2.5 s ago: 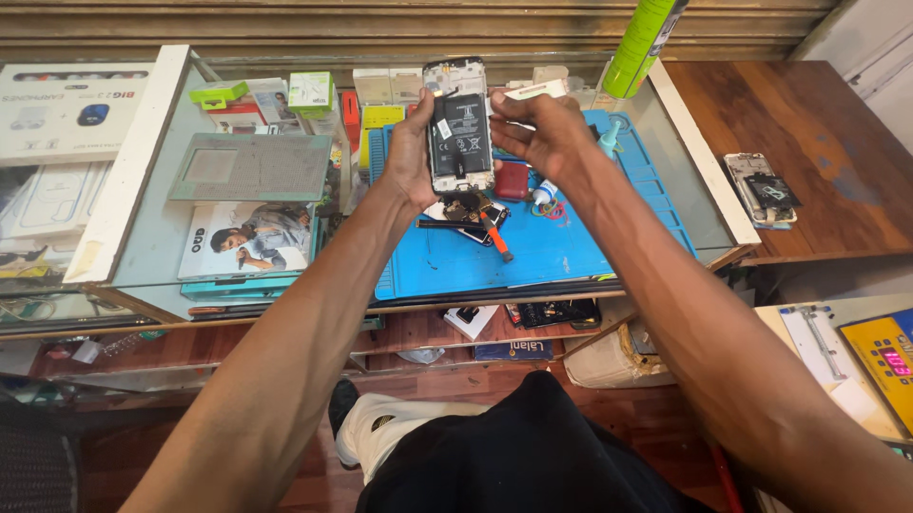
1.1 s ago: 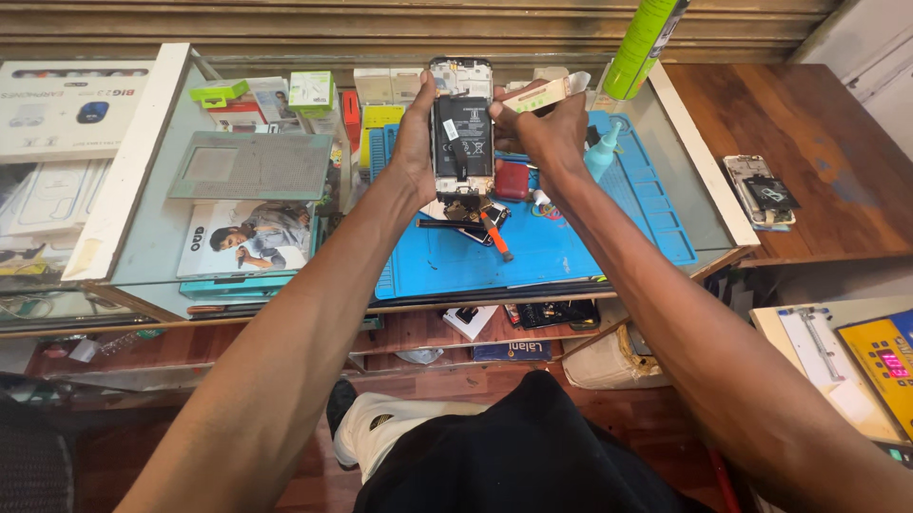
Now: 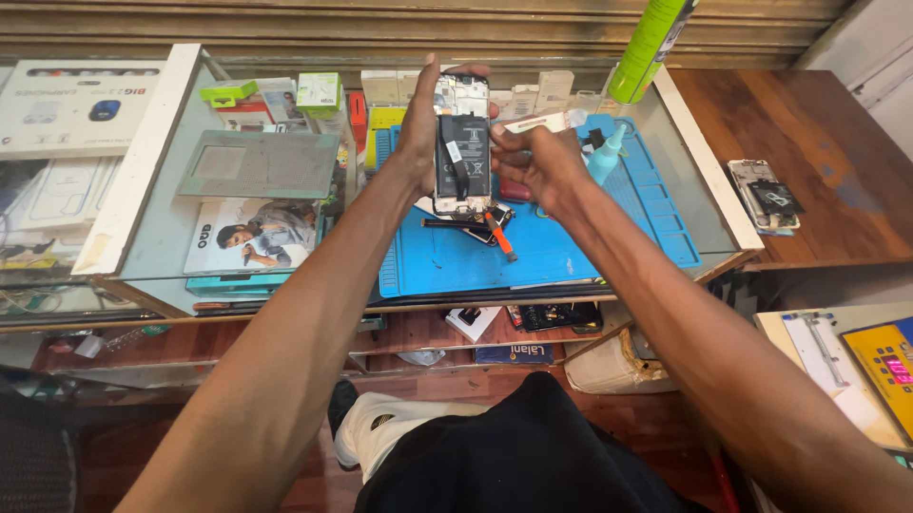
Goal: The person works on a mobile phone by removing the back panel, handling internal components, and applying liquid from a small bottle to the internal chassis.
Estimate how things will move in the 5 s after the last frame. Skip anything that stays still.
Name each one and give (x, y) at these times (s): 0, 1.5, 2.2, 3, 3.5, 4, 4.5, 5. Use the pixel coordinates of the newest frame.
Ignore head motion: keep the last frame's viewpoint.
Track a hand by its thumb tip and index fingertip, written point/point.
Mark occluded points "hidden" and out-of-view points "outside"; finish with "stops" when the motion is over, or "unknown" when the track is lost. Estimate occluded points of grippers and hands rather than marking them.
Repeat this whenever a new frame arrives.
flat metal pry tool with white label: (539, 123) (534, 130) (525, 136) (521, 144) (533, 114) (514, 118) (526, 131) (510, 113)
small teal squeeze bottle: (605, 157) (605, 157) (605, 157) (605, 157) (605, 157) (605, 157) (591, 159) (566, 145)
left hand: (433, 55)/(489, 73) (402, 63)/(460, 62) (393, 64)/(451, 69) (394, 68)/(446, 60) (408, 54)/(465, 58) (462, 117)/(486, 120) (473, 120)/(504, 136) (450, 121)/(487, 125)
right hand: (500, 133)/(506, 117) (498, 142)/(495, 145) (486, 161)/(494, 151) (498, 159)/(493, 143) (492, 137)/(494, 140) (495, 142)/(501, 155) (585, 167)/(607, 142) (551, 153)/(559, 117)

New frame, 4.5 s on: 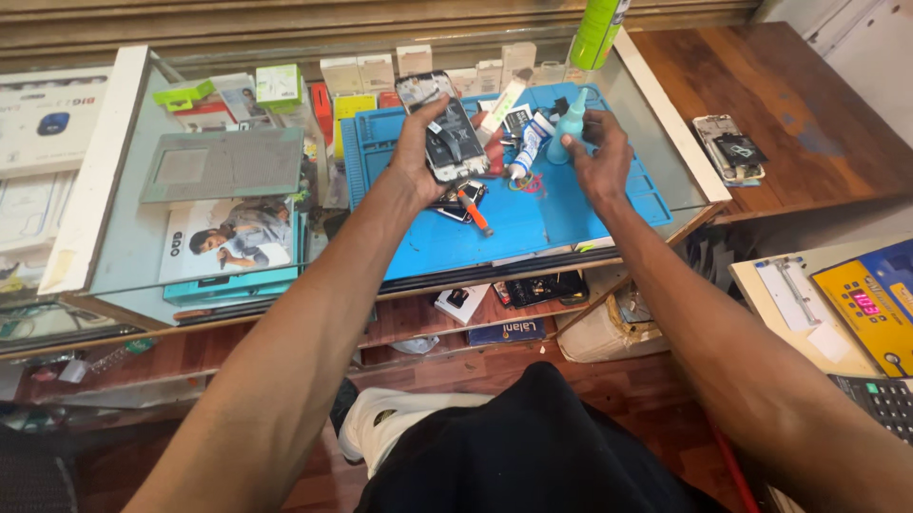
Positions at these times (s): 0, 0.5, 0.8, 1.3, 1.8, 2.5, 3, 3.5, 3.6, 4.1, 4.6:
opened phone with exposed battery: (444, 127) (438, 132) (432, 132) (434, 127) (436, 126) (434, 124) (435, 120) (442, 118) (441, 114) (438, 103) (437, 117)
flat metal pry tool with white label: (502, 105) (484, 88) (477, 85) (480, 73) (481, 70) (479, 69) (482, 68) (490, 69) (490, 66) (493, 58) (500, 84)
small teal squeeze bottle: (568, 130) (540, 112) (523, 112) (516, 102) (514, 99) (576, 85) (563, 133) (559, 132) (562, 122) stops
left hand: (447, 96)/(480, 112) (425, 99)/(463, 102) (415, 100)/(455, 100) (418, 96)/(441, 84) (418, 94)/(444, 82) (418, 94)/(443, 81) (419, 91)/(444, 80) (430, 87)/(454, 80) (431, 83)/(455, 77) (426, 70)/(457, 68) (441, 89)/(467, 93)
right hand: (564, 140)/(584, 113) (527, 125)/(532, 86) (522, 125)/(511, 91) (520, 116)/(507, 82) (523, 110)/(507, 79) (575, 102)/(599, 72) (538, 157)/(570, 129) (536, 165)/(575, 116) (551, 137)/(607, 87) (514, 65)/(575, 57) (468, 120)/(476, 109)

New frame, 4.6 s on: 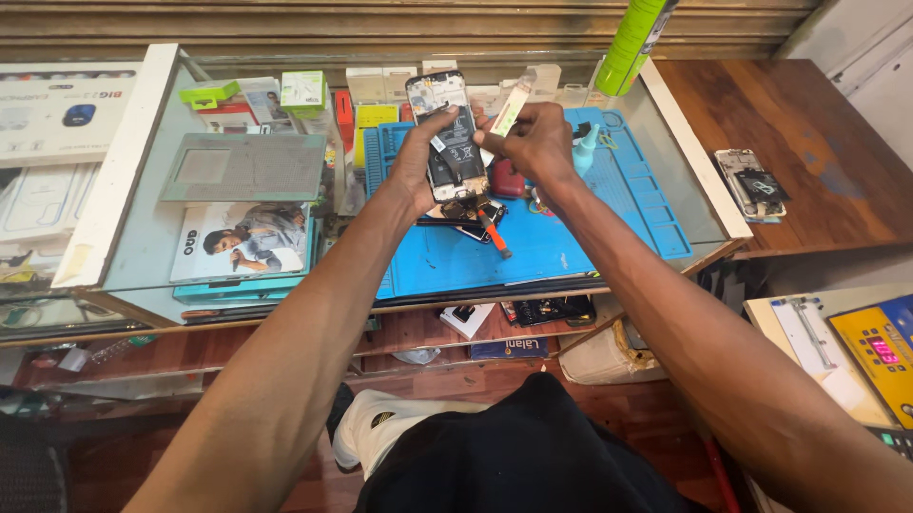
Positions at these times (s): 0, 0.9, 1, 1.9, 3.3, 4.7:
flat metal pry tool with white label: (512, 105) (522, 116) (523, 115) (516, 105) (503, 112) (533, 108)
left hand: (454, 108)/(478, 112) (439, 101)/(461, 112) (439, 98)/(453, 103) (446, 93)/(464, 106) (391, 81)/(442, 59) (415, 69)/(471, 66)
right hand: (480, 139)/(488, 129) (487, 129)/(495, 139) (489, 126)/(498, 137) (478, 122)/(489, 118) (478, 116)/(472, 114) (487, 111)/(493, 110)

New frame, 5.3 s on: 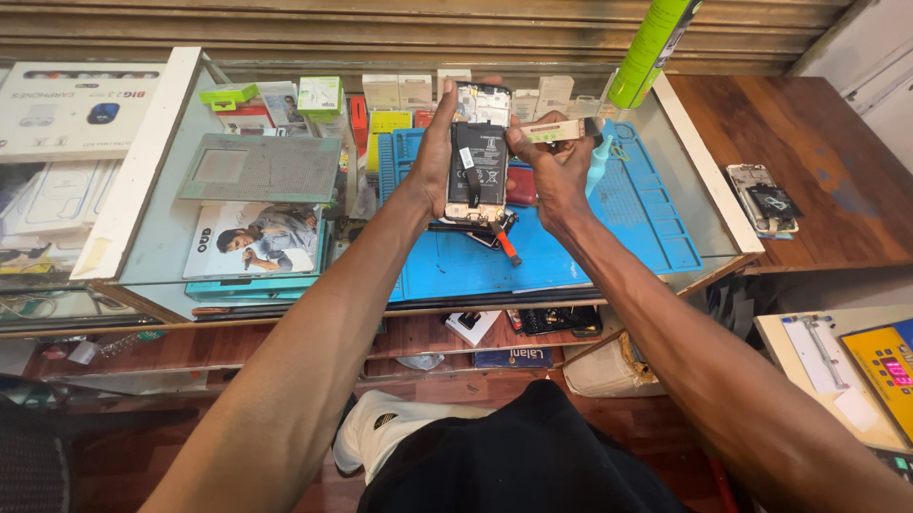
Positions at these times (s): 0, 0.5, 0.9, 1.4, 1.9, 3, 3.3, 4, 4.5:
opened phone with exposed battery: (478, 151) (472, 151) (472, 151) (466, 154) (463, 144) (477, 157) (458, 152) (457, 152) (457, 144)
flat metal pry tool with white label: (555, 131) (544, 121) (539, 128) (536, 136) (532, 120) (533, 128) (522, 122) (533, 131) (532, 113)
left hand: (445, 82)/(499, 81) (431, 87)/(480, 86) (425, 89)/(470, 86) (430, 87)/(476, 86) (419, 76)/(469, 80) (434, 89)/(479, 99) (413, 90)/(462, 89) (413, 86)/(459, 85) (407, 84)/(458, 75)
right hand: (508, 133)/(527, 142) (501, 138)/(510, 130) (500, 143)/(510, 141) (496, 147)/(505, 144) (491, 131)/(495, 134) (497, 146)/(504, 145) (486, 136)/(488, 142) (497, 148)/(498, 140) (491, 136)/(493, 135)

